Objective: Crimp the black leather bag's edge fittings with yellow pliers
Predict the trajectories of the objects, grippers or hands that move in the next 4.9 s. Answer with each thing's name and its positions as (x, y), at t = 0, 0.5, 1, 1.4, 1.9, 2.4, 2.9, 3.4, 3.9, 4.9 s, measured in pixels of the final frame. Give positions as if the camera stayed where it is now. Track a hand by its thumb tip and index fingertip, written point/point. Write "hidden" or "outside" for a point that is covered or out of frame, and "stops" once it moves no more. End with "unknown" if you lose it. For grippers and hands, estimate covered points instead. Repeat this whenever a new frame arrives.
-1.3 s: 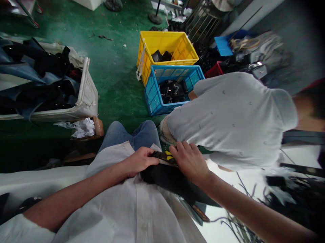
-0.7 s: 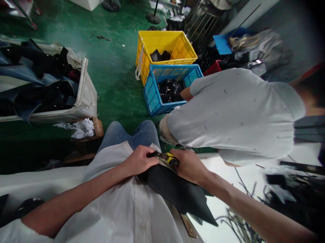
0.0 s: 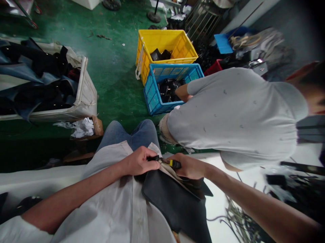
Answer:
yellow and black pliers: (172, 163) (170, 157) (168, 159) (169, 165) (166, 149) (165, 150) (164, 154) (163, 157) (165, 155) (175, 157)
black leather bag: (175, 201) (176, 191) (173, 199) (172, 204) (177, 202) (174, 190) (168, 183) (164, 185) (167, 182) (245, 220)
left hand: (161, 166)/(150, 168) (157, 160)/(147, 163) (157, 161)/(147, 166) (159, 166)/(147, 170) (157, 165)/(150, 169) (153, 158)/(147, 162) (153, 158)/(151, 162) (153, 159)/(151, 163) (157, 156)/(156, 158) unknown
right hand: (176, 174)/(173, 173) (177, 160)/(172, 157) (172, 163)/(171, 161) (167, 174)/(170, 175) (164, 141)/(161, 141) (173, 145)/(164, 138) (174, 152)/(169, 143) (173, 155)/(171, 155) (175, 153)/(174, 151) (179, 161)/(182, 158)

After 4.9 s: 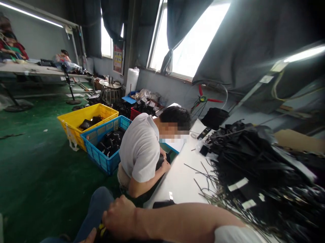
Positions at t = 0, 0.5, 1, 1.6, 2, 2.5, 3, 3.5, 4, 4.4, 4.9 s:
yellow and black pliers: (102, 228) (101, 235) (101, 242) outside outside outside outside (86, 233) (81, 236) (89, 239) (91, 239)
black leather bag: (143, 240) (169, 220) outside outside outside outside outside outside outside outside outside
right hand: (107, 227)/(111, 219) (102, 235)/(111, 226) outside outside (104, 238)/(99, 240) (100, 239)/(98, 240) outside (82, 225)/(84, 224) (83, 223)/(80, 223) (99, 223)/(93, 220) (101, 224)/(96, 225)

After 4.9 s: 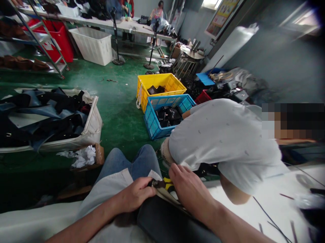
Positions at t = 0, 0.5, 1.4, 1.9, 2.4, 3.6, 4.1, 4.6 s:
yellow and black pliers: (167, 184) (170, 188) (170, 188) (169, 179) (185, 174) (172, 158) (169, 155) (165, 152)
black leather bag: (170, 221) (174, 222) (174, 227) (183, 230) (184, 220) (187, 222) (185, 233) (186, 225)
left hand: (157, 190)/(154, 194) (160, 194)/(158, 198) (160, 197)/(159, 199) (159, 189)/(160, 189) (160, 196)/(162, 187) (166, 193)/(155, 160) (155, 179)/(166, 176) (151, 178)/(157, 168)
right hand: (177, 181)/(171, 177) (180, 196)/(178, 195) (182, 210)/(186, 201) (174, 171)/(174, 172) (185, 177)/(177, 166) (177, 172)/(173, 169) (175, 170)/(175, 172) (170, 170)/(168, 168)

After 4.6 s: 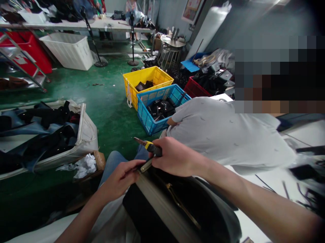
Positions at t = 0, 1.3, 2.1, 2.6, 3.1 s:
yellow and black pliers: (149, 146) (162, 150) (149, 159) (151, 160) (148, 164)
black leather bag: (175, 208) (157, 198) (163, 200) (168, 205) (164, 208)
left hand: (141, 173)/(147, 162) (139, 163)/(136, 173) (140, 170)/(140, 171) (143, 170)/(142, 175) (139, 177)/(138, 181)
right hand: (155, 162)/(154, 160) (150, 156)/(156, 156) (142, 166)/(142, 165) (146, 168)/(145, 166) (142, 174)/(144, 171)

